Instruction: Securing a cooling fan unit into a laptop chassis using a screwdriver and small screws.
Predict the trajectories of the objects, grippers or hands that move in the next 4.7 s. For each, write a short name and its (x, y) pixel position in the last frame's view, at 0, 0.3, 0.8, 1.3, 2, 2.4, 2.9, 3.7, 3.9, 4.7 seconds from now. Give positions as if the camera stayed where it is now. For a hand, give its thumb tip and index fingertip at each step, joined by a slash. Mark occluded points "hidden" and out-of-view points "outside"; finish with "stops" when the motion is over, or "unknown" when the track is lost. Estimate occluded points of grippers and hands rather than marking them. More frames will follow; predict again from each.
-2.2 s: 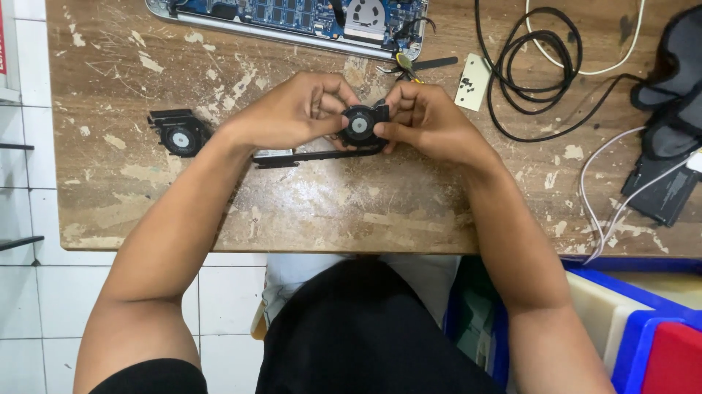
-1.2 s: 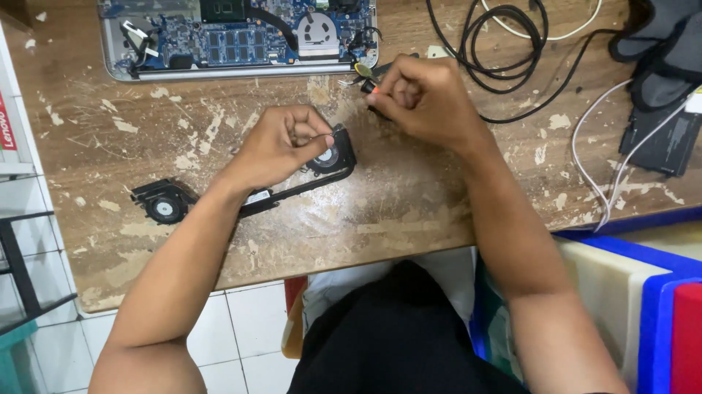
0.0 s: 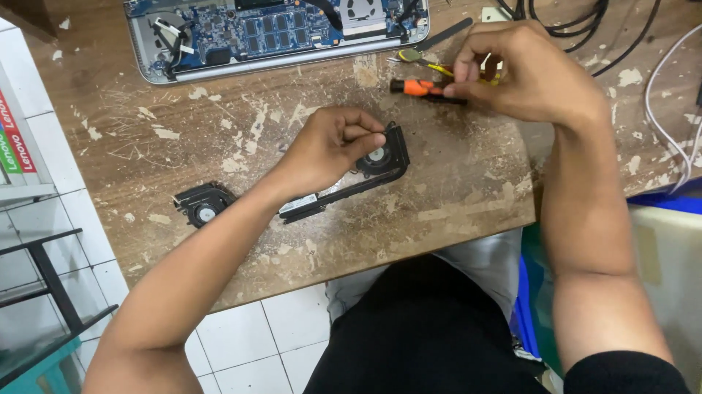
orange and black screwdriver: (430, 90) (425, 90) (428, 53) (426, 44) (430, 51) (443, 46) (428, 59) (432, 58) (434, 58) (434, 68)
left hand: (383, 142)/(385, 144) (383, 146)/(385, 143) (382, 144)/(386, 144) (374, 143)/(385, 142) (373, 141)/(384, 137) (375, 137)/(382, 129) (379, 134)/(384, 130) (381, 129)/(379, 136) stops
right hand: (450, 94)/(458, 86) (434, 105)/(431, 75) (431, 74)/(438, 54) (403, 49)/(416, 36) (408, 50)/(420, 44) (436, 37)/(449, 26) (418, 48)/(430, 37) (416, 56)/(435, 45) (420, 51)/(437, 41) (416, 67)/(435, 50)

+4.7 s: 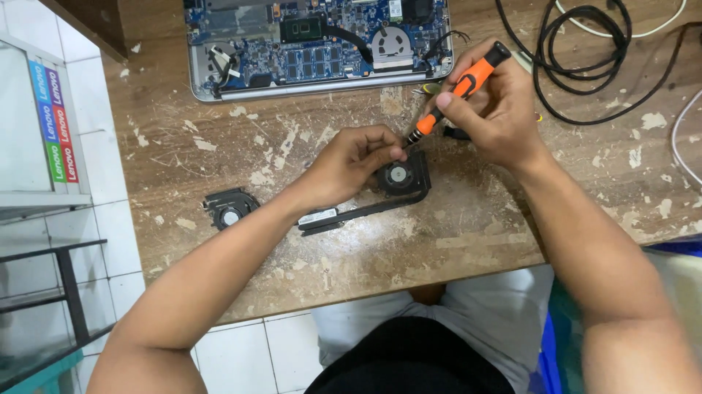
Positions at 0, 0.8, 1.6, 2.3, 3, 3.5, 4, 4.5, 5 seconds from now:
orange and black screwdriver: (456, 94) (446, 97) (473, 80) (447, 125) (444, 134) (448, 122) (456, 119) (449, 121) (439, 126)
left hand: (400, 155)/(402, 161) (401, 159)/(400, 165) (387, 153)/(406, 137) (391, 160)/(411, 140) stops
right hand: (439, 96)/(457, 81) (421, 103)/(437, 89) (448, 80)/(495, 24) (424, 135)/(474, 76) (417, 147)/(468, 97) (428, 133)/(483, 81) (436, 134)/(496, 83) (427, 140)/(480, 87) (419, 140)/(465, 96)

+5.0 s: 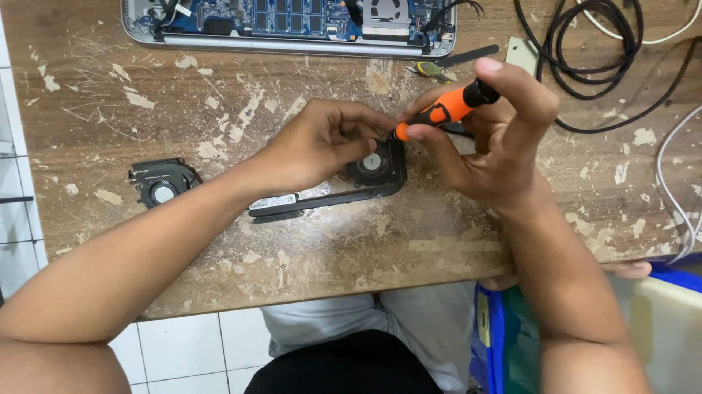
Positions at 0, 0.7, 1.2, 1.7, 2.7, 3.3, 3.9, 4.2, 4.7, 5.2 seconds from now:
orange and black screwdriver: (439, 114) (419, 129) (414, 136) (413, 132) (413, 124) (414, 127) (410, 121) (400, 115) (401, 118) (402, 121)
right hand: (410, 128)/(481, 80) (405, 151)/(446, 112) (394, 153)/(429, 115) (382, 144)/(435, 107) (387, 143)/(429, 99) (397, 145)/(437, 106) (378, 135)/(435, 89) (390, 136)/(407, 86) (402, 138)/(419, 88) (397, 138)/(421, 92)

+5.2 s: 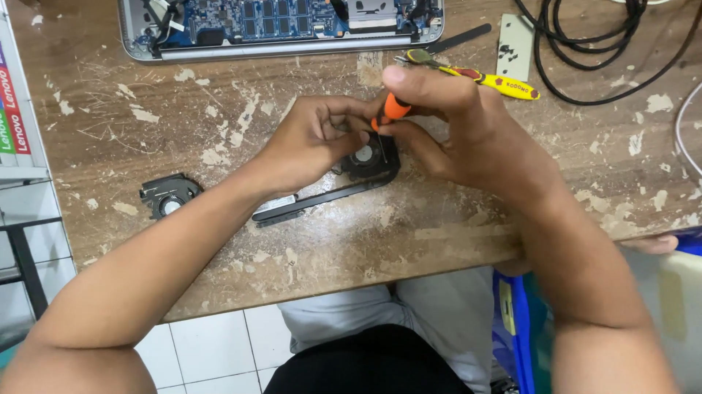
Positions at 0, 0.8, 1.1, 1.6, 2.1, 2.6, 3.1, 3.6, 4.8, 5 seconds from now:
orange and black screwdriver: (389, 111) (393, 115) (390, 124) (395, 120) (395, 121) (380, 125) (384, 120) (375, 128) (420, 106) (420, 106)
left hand: (366, 143)/(385, 115) (367, 142)/(382, 120) (372, 136)/(389, 126) (369, 138)/(385, 115) (367, 144)/(384, 123) (369, 137)/(380, 133) (367, 140)/(378, 133) (368, 141)/(369, 145) (372, 143)/(381, 129) (371, 145)/(382, 132)
right hand: (389, 128)/(403, 79) (385, 133)/(396, 86) (379, 139)/(397, 101) (391, 135)/(408, 95) (390, 139)/(410, 99) (381, 134)/(381, 98) (376, 135)/(384, 99) (377, 136)/(380, 105) (388, 130)/(440, 79) (389, 129)/(439, 78)

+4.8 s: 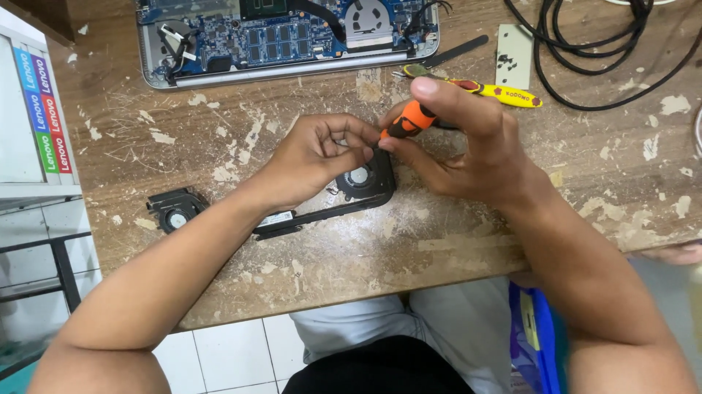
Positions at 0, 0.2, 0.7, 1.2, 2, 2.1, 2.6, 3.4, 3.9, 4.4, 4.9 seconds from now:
black cooling fan with heat pipe: (361, 178) (360, 179) (362, 178) (365, 184) (358, 173) (354, 164) (352, 156) stops
orange and black screwdriver: (408, 120) (408, 121) (410, 121) (451, 75) (433, 65) (452, 59) (437, 70) (428, 75) (429, 75) (425, 78) (438, 74)
left hand: (371, 156)/(380, 142) (371, 158)/(381, 145) (367, 157)/(385, 143) (378, 179)/(387, 150) (365, 156)/(379, 136) (359, 144)/(371, 124) (356, 143)/(369, 132) (360, 142)/(366, 137) (361, 147)/(368, 131) (362, 140)/(363, 139) (359, 138)/(360, 141)
right hand: (382, 143)/(421, 95) (383, 142)/(420, 95) (382, 142)/(421, 93) (404, 84)/(494, 17) (403, 73)/(448, 29) (422, 62)/(480, 18) (411, 76)/(463, 19) (401, 84)/(449, 27) (401, 83)/(452, 27) (397, 90)/(443, 30) (404, 84)/(457, 27)

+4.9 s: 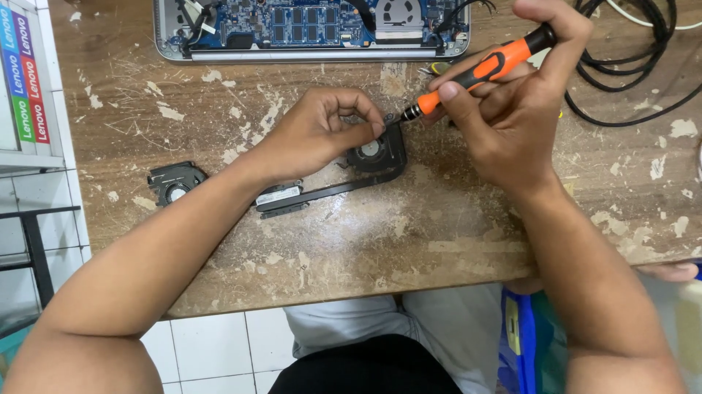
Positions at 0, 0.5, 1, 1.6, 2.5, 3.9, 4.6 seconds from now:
left hand: (381, 132)/(382, 135) (379, 132)/(382, 134) (379, 131)/(382, 136) (378, 123)/(379, 128) (375, 122)/(378, 126) (372, 115)/(378, 114) (378, 171)/(394, 101)
right hand: (441, 79)/(511, 25) (436, 85)/(505, 32) (435, 89)/(502, 33) (436, 83)/(504, 37) (433, 84)/(505, 38) (433, 83)/(511, 23) (456, 75)/(549, 14)

